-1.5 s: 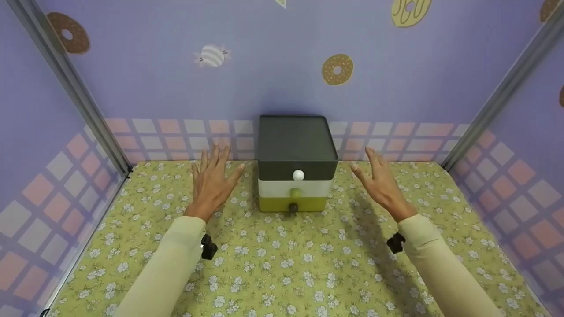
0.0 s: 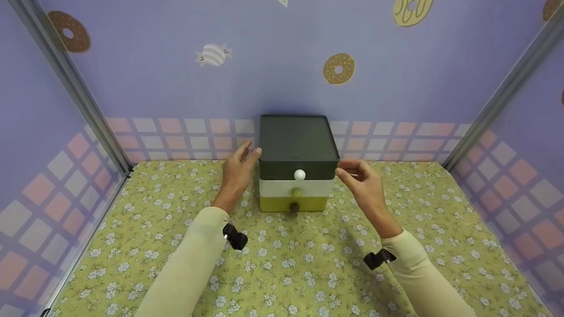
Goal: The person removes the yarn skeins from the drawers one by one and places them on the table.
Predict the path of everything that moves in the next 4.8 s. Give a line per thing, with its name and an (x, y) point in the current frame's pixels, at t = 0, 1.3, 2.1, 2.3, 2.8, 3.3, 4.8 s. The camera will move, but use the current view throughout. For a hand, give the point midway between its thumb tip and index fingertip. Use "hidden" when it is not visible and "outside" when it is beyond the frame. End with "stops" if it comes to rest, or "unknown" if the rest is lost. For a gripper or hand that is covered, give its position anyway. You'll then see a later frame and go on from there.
dark gray drawer with white knob: (299, 171) (299, 171) (299, 171) (299, 171) (299, 170) (299, 173) (302, 187)
right hand: (335, 165) (300, 170) (297, 171) (297, 171) (297, 171) (297, 175) (299, 195)

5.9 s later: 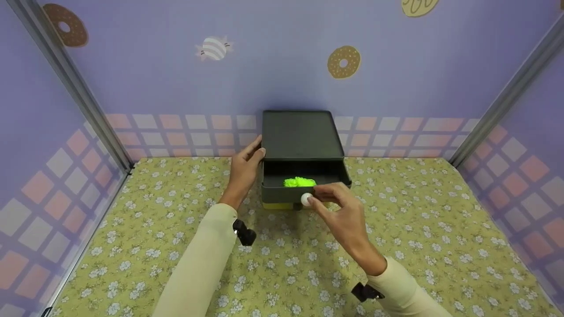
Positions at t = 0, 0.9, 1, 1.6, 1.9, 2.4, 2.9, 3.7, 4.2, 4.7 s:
neon green yarn skein: (300, 182) (300, 182) (300, 182) (296, 181) (297, 181) (297, 181) (298, 179) (302, 168) (318, 157) (339, 145)
right hand: (307, 191) (298, 175) (298, 175) (297, 177) (297, 177) (297, 178) (297, 176) (304, 164) (320, 154) (341, 143)

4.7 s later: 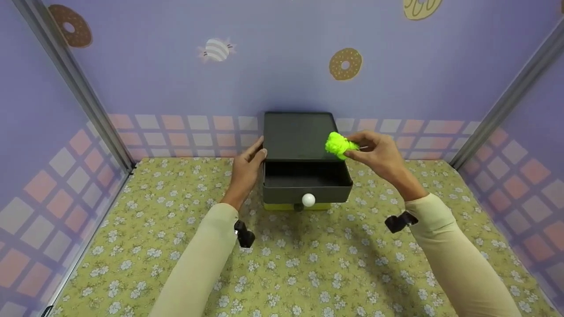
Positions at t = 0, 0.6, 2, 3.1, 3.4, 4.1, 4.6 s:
neon green yarn skein: (340, 146) (360, 147) (358, 190) (357, 200) stops
right hand: (342, 144) (361, 146) (357, 187) (354, 196) (356, 194) (356, 181) (357, 176)

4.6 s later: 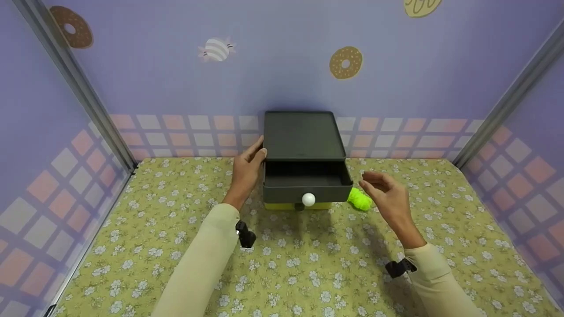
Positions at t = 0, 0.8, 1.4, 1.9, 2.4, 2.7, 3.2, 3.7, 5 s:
dark gray drawer with white knob: (308, 188) (308, 188) (308, 188) (307, 188) (306, 186) (305, 181) (304, 176) (303, 171) (303, 168)
right hand: (358, 176) (348, 182) (317, 197) (307, 198) (305, 194) (304, 189) (302, 180) (302, 175) (303, 170)

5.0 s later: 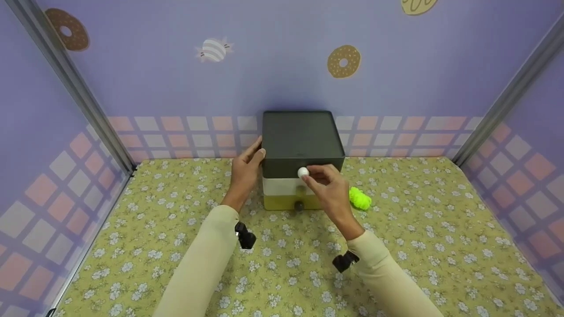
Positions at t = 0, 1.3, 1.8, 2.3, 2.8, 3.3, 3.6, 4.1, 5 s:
white drawer with yellow-green knob: (300, 187) (300, 187) (300, 187) (300, 187) (300, 187) (300, 188) (301, 190) (302, 196) (303, 204)
right hand: (302, 170) (305, 183) (300, 187) (297, 187) (297, 188) (298, 190) (297, 192) (298, 200) (299, 212)

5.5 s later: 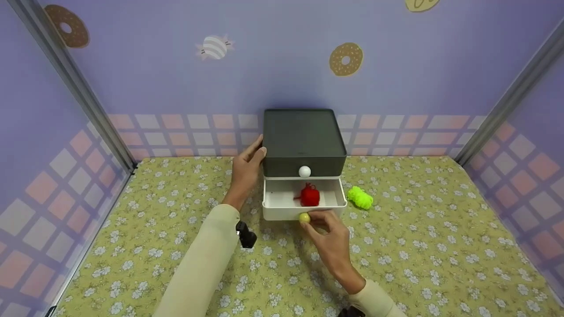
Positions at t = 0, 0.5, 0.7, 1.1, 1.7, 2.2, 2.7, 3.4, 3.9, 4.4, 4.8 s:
right hand: (300, 215) (301, 217) (301, 217) (305, 213) (307, 192) stops

